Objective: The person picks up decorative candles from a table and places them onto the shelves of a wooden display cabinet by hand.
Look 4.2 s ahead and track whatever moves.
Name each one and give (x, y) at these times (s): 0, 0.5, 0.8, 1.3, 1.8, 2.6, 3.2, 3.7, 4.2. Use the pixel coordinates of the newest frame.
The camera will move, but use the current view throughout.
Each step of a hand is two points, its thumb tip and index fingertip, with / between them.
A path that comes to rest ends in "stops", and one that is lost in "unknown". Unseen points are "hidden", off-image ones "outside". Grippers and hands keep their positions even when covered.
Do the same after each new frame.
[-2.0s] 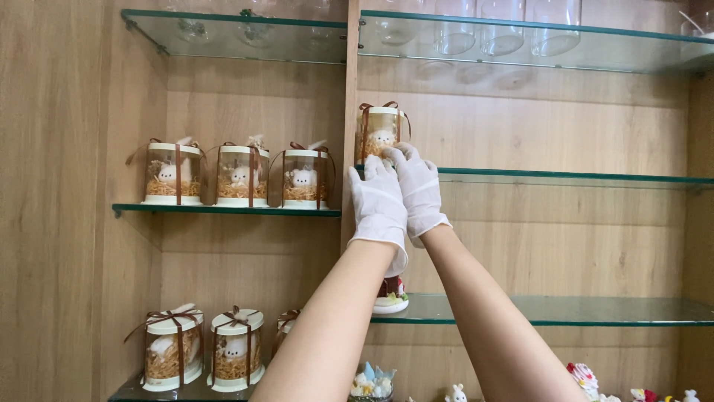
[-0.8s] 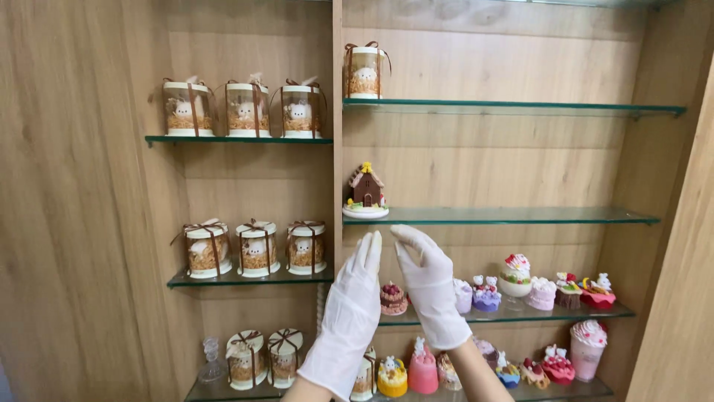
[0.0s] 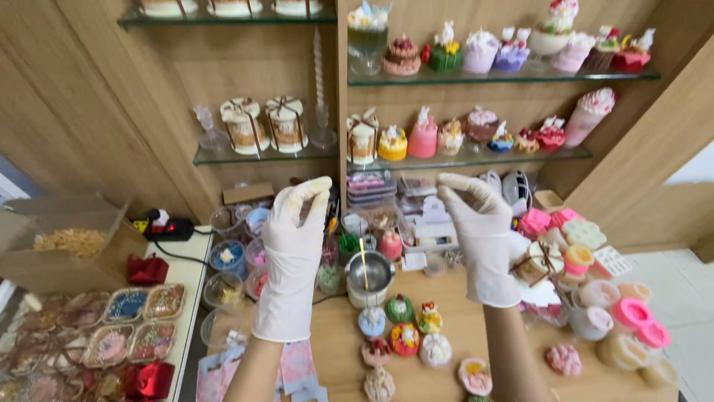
pink goblet candle with a face: (389, 245) (389, 245) (389, 245) (389, 245) (393, 228) (437, 209) (501, 249) (496, 292) (455, 280)
left hand: (326, 196)/(322, 184) (330, 232)/(328, 221) (334, 244)/(325, 229) (329, 319)/(312, 303) (333, 331)/(319, 317) (361, 302)/(350, 284) (505, 301)/(445, 229) (502, 324)/(441, 252) (409, 270)/(400, 243)
right hand: (445, 192)/(446, 179) (489, 235)/(491, 225) (457, 242)/(461, 226) (386, 257)/(397, 231) (384, 251)/(397, 226) (424, 238)/(433, 213) (501, 284)/(493, 224) (526, 325)/(488, 238) (426, 306)/(461, 245)

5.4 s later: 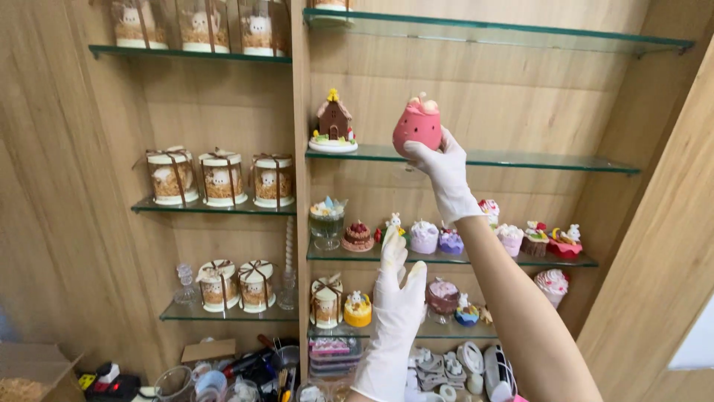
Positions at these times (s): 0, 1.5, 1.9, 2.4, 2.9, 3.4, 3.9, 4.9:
pink goblet candle with a face: (417, 131) (380, 107) (383, 106) (378, 106) (380, 105) (378, 105) (377, 104) (383, 114)
left hand: (423, 270)/(395, 233) (389, 223)/(382, 197) (388, 228)/(381, 201) (393, 228)/(386, 201) (390, 233)/(383, 208) (385, 266)/(386, 238) (385, 266)/(385, 239) (343, 238)/(341, 215)
right hand: (411, 145)/(420, 127) (388, 114)/(391, 112) (384, 115)/(391, 112) (371, 118)/(396, 113) (372, 117)/(395, 113) (370, 118)/(396, 113) (367, 117)/(393, 113) (412, 116)/(426, 116)

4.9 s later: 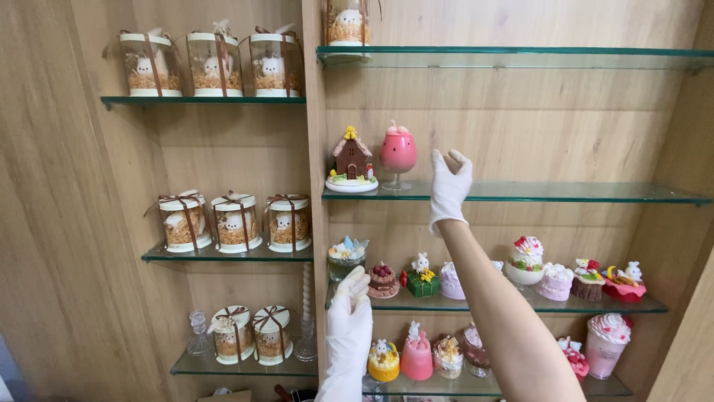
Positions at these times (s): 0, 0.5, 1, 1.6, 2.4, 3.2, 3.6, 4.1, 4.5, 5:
left hand: (363, 298)/(360, 270) (355, 321)/(348, 288) (375, 343)/(368, 309) outside outside outside outside outside outside outside
right hand: (435, 153)/(451, 151) (519, 165)/(524, 163) (469, 177)/(475, 168) (438, 294)/(434, 282) outside outside outside outside outside outside

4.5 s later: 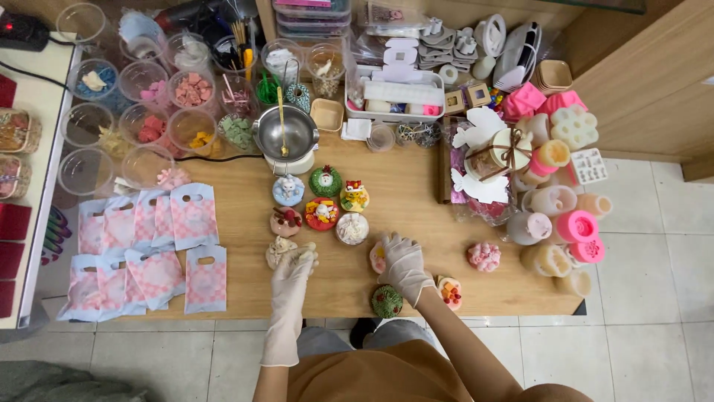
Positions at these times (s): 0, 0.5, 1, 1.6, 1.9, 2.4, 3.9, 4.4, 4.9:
pink cake candle with bear and orange slice: (380, 258) (382, 254) (384, 252) (387, 247) (392, 240) (437, 211) outside hidden hidden
left hand: (309, 255)/(310, 249) (302, 258)/(304, 250) (290, 263)/(291, 258) (290, 262)/(295, 254) (361, 225)/(378, 220) (402, 174)/(432, 177) outside unknown
right hand: (383, 278)/(386, 238) (391, 264)/(387, 238) (393, 259)/(387, 234) (392, 265)/(390, 229) (401, 266)/(393, 210) (440, 261)/(458, 148) outside unknown

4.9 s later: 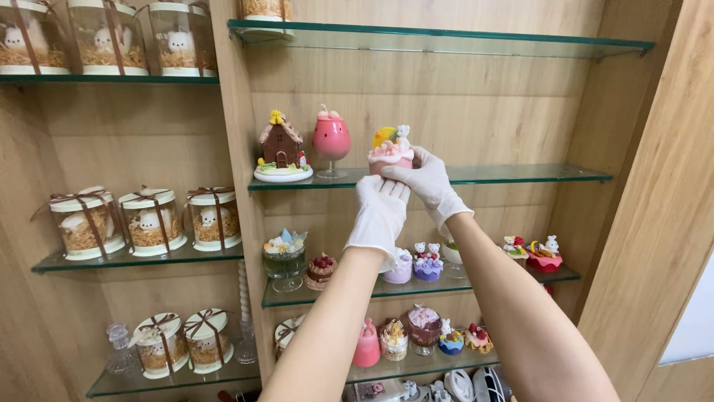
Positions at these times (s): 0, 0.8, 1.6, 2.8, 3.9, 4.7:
pink cake candle with bear and orange slice: (390, 155) (379, 161) (377, 165) (377, 159) (374, 164) hidden
left hand: (375, 174)/(387, 168) (379, 195)/(391, 189) (372, 191)/(386, 186) (360, 231)/(374, 227) (373, 263)/(389, 254) outside
right hand: (386, 170)/(394, 151) (376, 173)/(385, 161) (375, 178)/(385, 167) (375, 172)/(382, 163) (427, 223)/(426, 216) outside

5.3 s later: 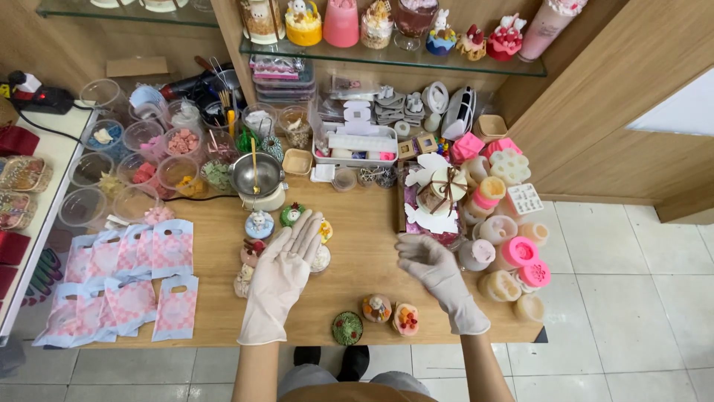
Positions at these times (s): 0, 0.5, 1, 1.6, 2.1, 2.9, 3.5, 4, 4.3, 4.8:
brown cake candle with white bunny: (376, 308) (376, 308) (377, 301) (351, 244) (359, 235) (432, 122) outside outside outside outside
left hand: (286, 232)/(307, 214) (254, 249)/(275, 233) (242, 259)/(262, 244) (322, 246)/(347, 242) (344, 231)/(368, 224) (395, 122)/(426, 111) outside outside outside outside
right hand: (402, 269)/(401, 244) (384, 332)/(384, 283) (379, 313)/(377, 282) (361, 268)/(357, 209) (360, 268)/(369, 195) (413, 154)/(442, 118) (461, 1)/outside outside outside outside

